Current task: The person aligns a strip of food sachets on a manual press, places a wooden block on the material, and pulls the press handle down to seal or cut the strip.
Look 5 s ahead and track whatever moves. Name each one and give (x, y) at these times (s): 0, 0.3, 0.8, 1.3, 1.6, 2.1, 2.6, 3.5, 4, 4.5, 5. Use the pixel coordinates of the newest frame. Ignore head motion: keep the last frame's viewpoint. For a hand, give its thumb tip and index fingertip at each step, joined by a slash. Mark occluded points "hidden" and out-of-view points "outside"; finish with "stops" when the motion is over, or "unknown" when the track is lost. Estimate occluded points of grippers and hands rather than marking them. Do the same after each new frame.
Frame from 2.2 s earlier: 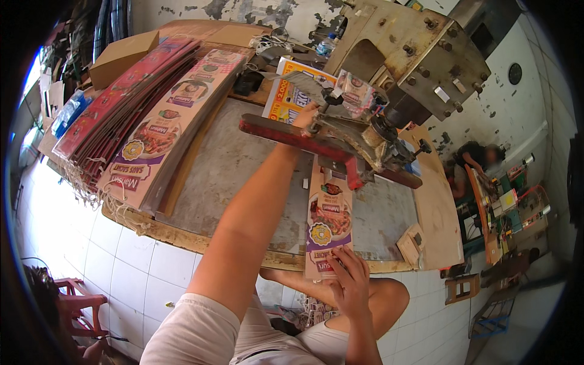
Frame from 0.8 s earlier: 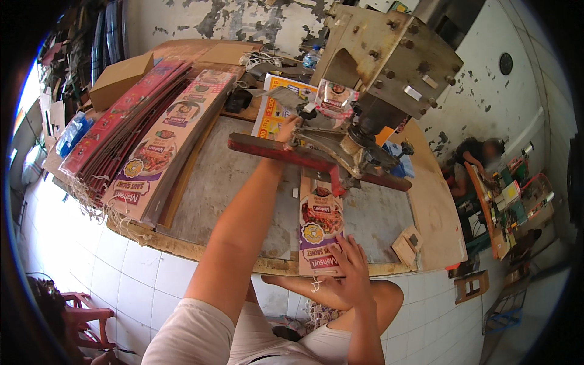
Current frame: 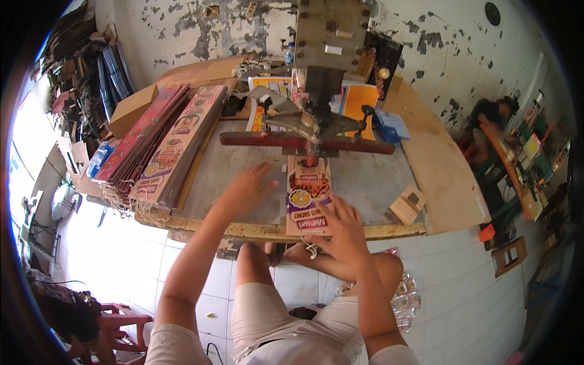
printed sauce sachet display strip: (308, 182) (303, 192) (298, 190) (301, 190) (306, 187) stops
left hand: (274, 184)/(272, 165) (288, 218)/(287, 189) (290, 223)/(290, 194) (289, 222)/(289, 193) (289, 222)/(289, 193) (288, 223)/(287, 192) (290, 224)/(287, 192) (291, 224)/(288, 192) (291, 225)/(287, 192) (290, 224)/(287, 192) (284, 248)/(277, 220)

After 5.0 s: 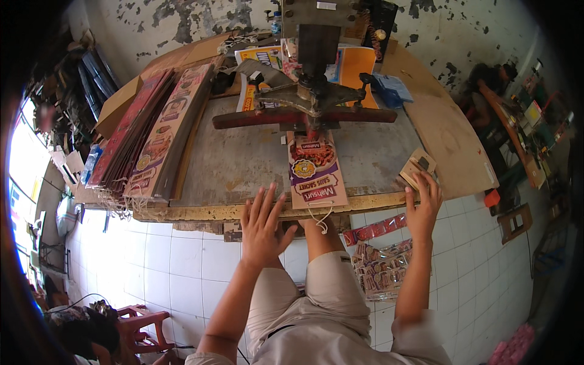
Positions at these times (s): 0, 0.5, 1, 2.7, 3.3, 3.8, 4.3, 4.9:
printed sauce sachet display strip: (313, 160) (313, 160) (313, 160) (313, 160) (313, 160) (313, 160) (311, 146) (310, 142)
wooden block: (418, 169) (406, 167) (326, 183) stops
left hand: (292, 225)/(282, 196) (283, 231)/(276, 213) (282, 229)/(276, 214) (283, 228)/(277, 214) (291, 239)/(272, 214) (307, 196)/(294, 168) (292, 174)/(280, 142) (289, 182)/(285, 150)
right hand: (408, 188)/(415, 174) (399, 190)/(403, 177) (330, 216)/(328, 197) (414, 171)/(412, 166) (434, 166)/(440, 151) (372, 169)/(380, 152) (348, 163)/(354, 144) (350, 170)/(348, 163)

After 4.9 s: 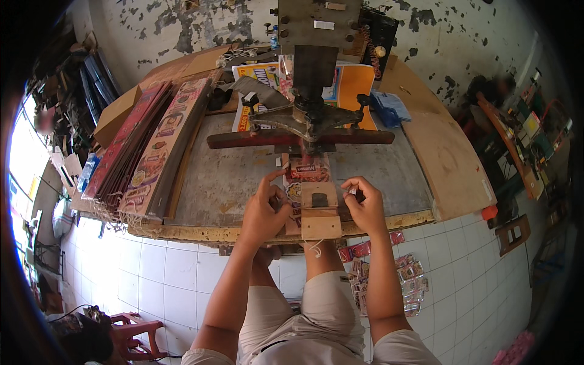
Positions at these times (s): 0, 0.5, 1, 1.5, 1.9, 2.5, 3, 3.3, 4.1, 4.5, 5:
printed sauce sachet display strip: (305, 172) (307, 173) (306, 173) (306, 173) (307, 172) (302, 172) (307, 179) (307, 179) (289, 178) (294, 193) (293, 192)
wooden block: (320, 210) (320, 210) (320, 210) (320, 210) (321, 210) (318, 209) (354, 220) (329, 229) (307, 182) (305, 174) (303, 173)
left hand: (284, 205)/(280, 173) (283, 206)/(282, 174) (283, 206)/(280, 172) (289, 204)/(291, 181) (297, 210)/(300, 196) (292, 242)/(285, 218) (332, 250)/(328, 218) (334, 253)/(329, 220) (332, 247)/(326, 221) stops
right hand: (346, 194)/(345, 187) (347, 195)/(344, 189) (347, 195)/(343, 190) (352, 186)/(353, 182) (342, 192)/(341, 188) (322, 240)/(321, 222) (352, 257)/(362, 238) (335, 267)/(338, 246) (316, 209)/(314, 192) (313, 192)/(310, 176) (315, 192)/(312, 178)

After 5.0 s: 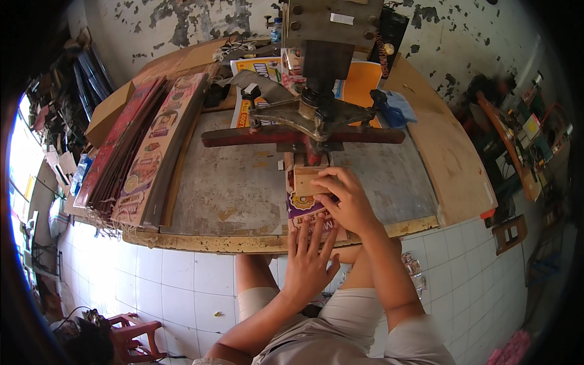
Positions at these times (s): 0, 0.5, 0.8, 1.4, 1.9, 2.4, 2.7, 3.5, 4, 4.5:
printed sauce sachet display strip: (297, 198) (297, 199) (296, 197) (306, 198) (306, 197) (306, 197) (297, 198) (312, 188) stops
wooden block: (308, 179) (308, 178) (308, 179) (310, 178) (310, 179) (312, 177) (309, 179) (383, 204) (427, 193) (428, 193)
left hand: (334, 255)/(333, 227) (335, 255)/(333, 227) (334, 255)/(333, 227) (330, 256)/(331, 227) (330, 256)/(331, 225) (332, 256)/(331, 226) (333, 255)/(331, 225) (245, 250)/(225, 234) stops
right hand: (319, 197)/(317, 183) (320, 197)/(317, 181) (318, 197)/(319, 181) (337, 186)/(334, 172) (336, 185)/(332, 171) (337, 181)/(335, 170) (322, 191)/(325, 179) (384, 233)/(394, 222) (406, 222)/(414, 207) (389, 237)/(400, 216)

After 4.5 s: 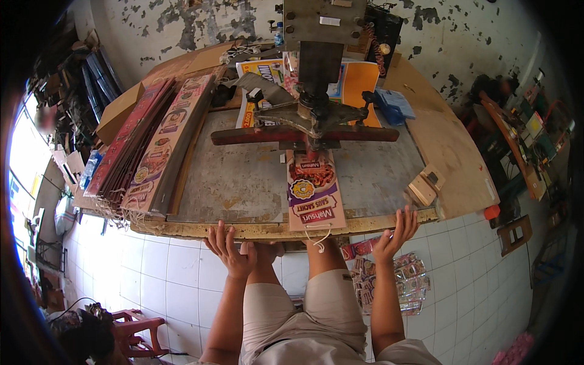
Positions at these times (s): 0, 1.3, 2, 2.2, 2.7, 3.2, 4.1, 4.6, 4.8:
printed sauce sachet display strip: (312, 180) (312, 180) (312, 180) (312, 180) (312, 180) (312, 180) (307, 173) (306, 161) (311, 164)
left hand: (248, 241)/(230, 229) (248, 242)/(231, 229) (250, 241)/(231, 230) (250, 241)/(232, 230) (249, 241)/(233, 229) (251, 241)/(235, 227) (255, 238)/(243, 224) (256, 235)/(244, 220) (253, 234)/(241, 219)

